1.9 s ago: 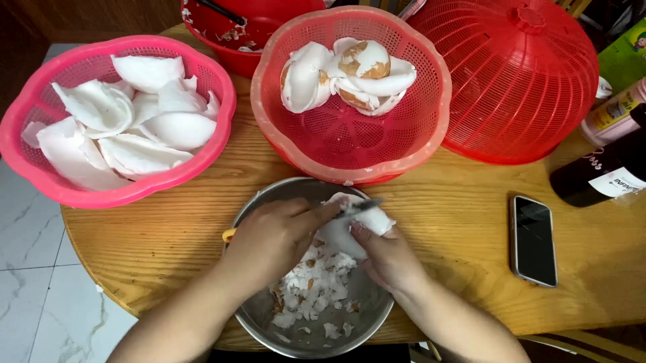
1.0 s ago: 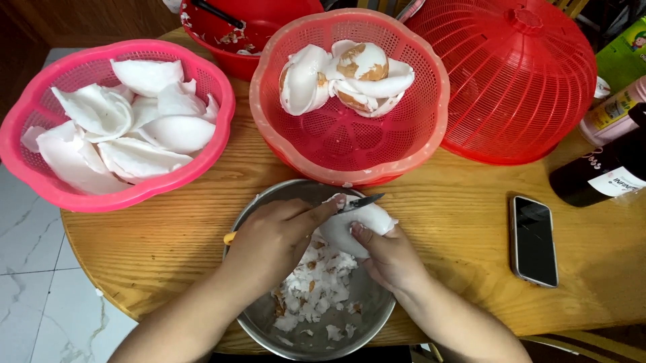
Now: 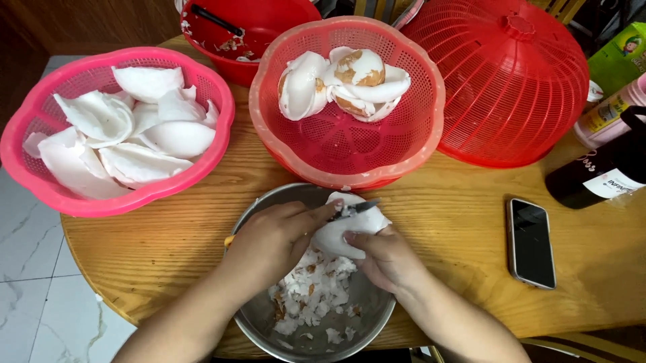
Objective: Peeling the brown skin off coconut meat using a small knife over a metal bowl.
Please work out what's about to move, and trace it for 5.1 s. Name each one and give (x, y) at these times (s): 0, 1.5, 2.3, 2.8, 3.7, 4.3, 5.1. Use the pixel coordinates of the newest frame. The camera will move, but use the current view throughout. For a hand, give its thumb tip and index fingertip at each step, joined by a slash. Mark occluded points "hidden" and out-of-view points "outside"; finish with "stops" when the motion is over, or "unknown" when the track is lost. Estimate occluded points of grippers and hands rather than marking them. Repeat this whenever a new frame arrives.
small knife with yellow handle: (352, 209) (360, 215) (355, 202) (367, 220) (358, 210) (367, 225) (350, 194)
white piece of coconut meat: (351, 225) (347, 221) (349, 218) (350, 211) (354, 216) (353, 217) (364, 213)
left hand: (312, 222)/(335, 211) (324, 242)/(349, 212) (313, 232)/(342, 200) (316, 250)/(353, 219) (318, 236)/(344, 209) (323, 247)/(356, 221) (314, 225)/(335, 193)
right hand: (343, 235)/(337, 203) (378, 216)/(346, 199) (388, 211)/(349, 193) (398, 212)/(356, 211) (361, 254)/(343, 202) (368, 265)/(345, 210) (376, 255)/(358, 189)

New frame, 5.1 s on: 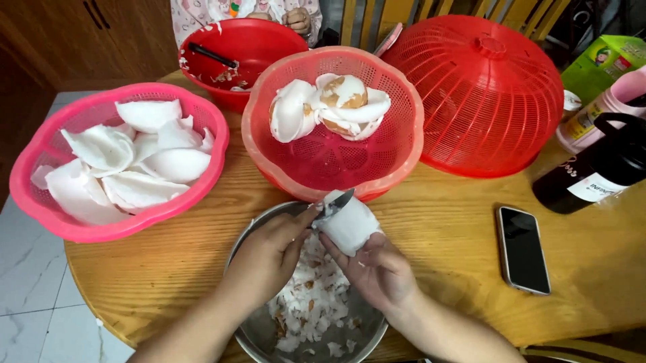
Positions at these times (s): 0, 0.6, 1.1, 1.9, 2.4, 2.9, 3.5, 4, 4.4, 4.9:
small knife with yellow handle: (334, 206) (346, 217) (355, 245) (347, 220) (358, 237) (345, 219) (358, 238) (359, 244) (361, 250) (359, 259)
white piece of coconut meat: (347, 223) (345, 220) (349, 213) (339, 222) (338, 219) (336, 224) stops
left hand: (303, 236)/(320, 206) (307, 248)/(336, 216) (322, 267)/(348, 242) (314, 254)/(337, 217) (311, 264)/(344, 235) (307, 250)/(333, 218) (308, 264)/(345, 236) (306, 267)/(350, 241) (312, 267)/(353, 247) (317, 271)/(358, 256)
right hand: (359, 260)/(342, 202) (362, 260)/(341, 201) (377, 263)/(348, 209) (371, 272)/(329, 210) (393, 243)/(343, 213) (392, 236)/(331, 205) (402, 216)/(336, 203) (409, 212)/(334, 204) (408, 211)/(331, 207) (404, 209)/(329, 206)

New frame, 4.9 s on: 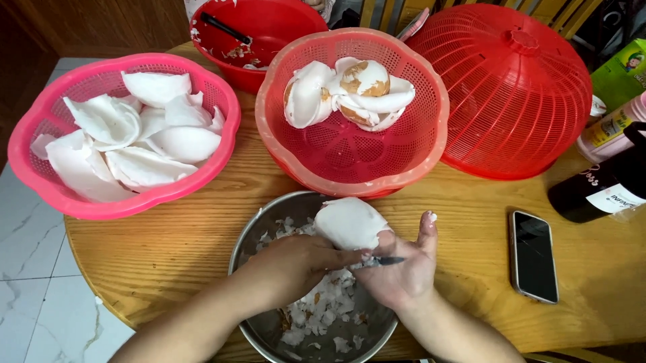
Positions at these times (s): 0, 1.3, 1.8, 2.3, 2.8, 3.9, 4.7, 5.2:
small knife with yellow handle: (376, 261) (321, 243) (322, 239) (325, 214) (340, 212) (343, 210) (347, 207) (359, 224)
white piece of coconut meat: (350, 224) (354, 230) (357, 227) stops
left hand: (329, 270)/(374, 258) (331, 258)/(323, 231) (322, 260)/(325, 222) (304, 227)/(316, 199) (303, 234)/(332, 205) (307, 236)/(335, 206) (311, 236)/(340, 201) (319, 251)/(354, 220)
right hand: (429, 212)/(347, 203) (407, 233)/(348, 205) (375, 226)/(354, 205) (366, 243)/(362, 207) (365, 243)/(356, 208) (370, 235)/(355, 207) (359, 247)/(350, 221) (359, 242)/(355, 216)

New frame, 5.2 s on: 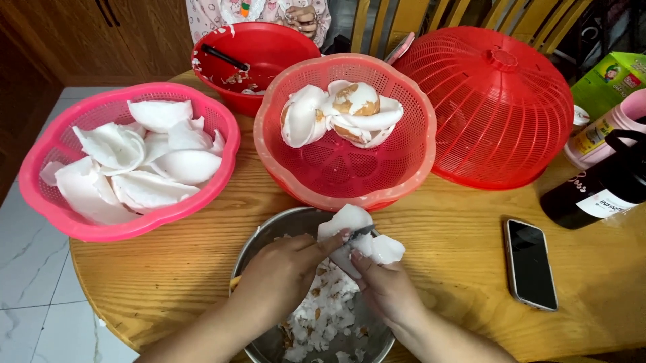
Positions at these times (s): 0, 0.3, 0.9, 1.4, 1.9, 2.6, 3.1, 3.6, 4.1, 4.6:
small knife with yellow handle: (354, 235) (359, 244) (360, 249) (352, 238) (356, 258) (352, 248) (352, 248) (357, 248) (366, 254) (332, 284)
white piece of coconut meat: (355, 237) (355, 236) (355, 234) (355, 230) (354, 229) (361, 226) (364, 224) (369, 223) stops
left hand: (317, 262)/(348, 231) (318, 268)/(351, 245) (316, 268)/(352, 245) (313, 261)/(343, 236) (312, 268)/(346, 253) (312, 261)/(340, 247) (312, 259)/(338, 247) (315, 263)/(348, 246) (312, 273)/(357, 254) (279, 287)/(328, 278)
right hand: (355, 253)/(351, 228) (355, 254)/(345, 233) (347, 275)/(341, 236) (348, 268)/(341, 230) (349, 270)/(343, 240) (373, 283)/(349, 247) (394, 257)/(368, 226) (403, 260)/(373, 214) (414, 249)/(378, 210) (417, 248)/(382, 216)

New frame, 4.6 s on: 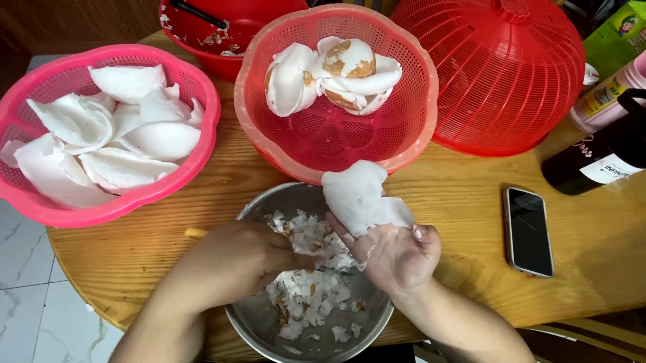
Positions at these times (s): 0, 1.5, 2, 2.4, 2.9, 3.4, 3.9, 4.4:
small knife with yellow handle: (325, 268) (303, 259) (317, 236) (324, 201) (302, 219) (305, 245) (291, 211) (295, 203)
white piece of coconut meat: (362, 199) (356, 203) (355, 208) (338, 228) (318, 257) (324, 255) (316, 254) (329, 265)
left hand: (269, 272)/(321, 262) (308, 270)/(341, 266) (299, 246)/(321, 222) (289, 227)/(307, 197) (307, 256)/(306, 214) (308, 277)/(311, 218) (291, 233)/(302, 212) (297, 223)/(299, 195)
right hand: (417, 229)/(379, 194) (411, 220)/(361, 181) (357, 227)/(359, 199) (341, 240)/(331, 195) (322, 276)/(309, 242) (328, 285)/(310, 241) (335, 260)/(321, 227) (337, 267)/(324, 253)

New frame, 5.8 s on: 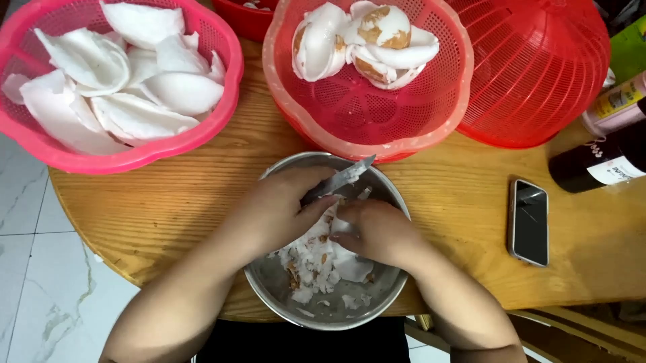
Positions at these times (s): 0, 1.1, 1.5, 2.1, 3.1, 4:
small knife with yellow handle: (337, 180) (345, 169) (355, 212) (355, 169) (359, 169) (370, 185)
white piece of coconut meat: (341, 228) (350, 209) (369, 195) (374, 200) (374, 200) (364, 208)
left hand: (338, 193)/(340, 170) (324, 189)/(332, 163) (321, 220)/(357, 204) (319, 196)/(345, 160) (324, 195)/(346, 163) (331, 207)/(361, 178)
right hand: (334, 238)/(336, 218) (372, 222)/(363, 192) (400, 201)/(370, 175) (394, 208)/(369, 182) (391, 206)/(375, 176) (363, 226)/(355, 187)

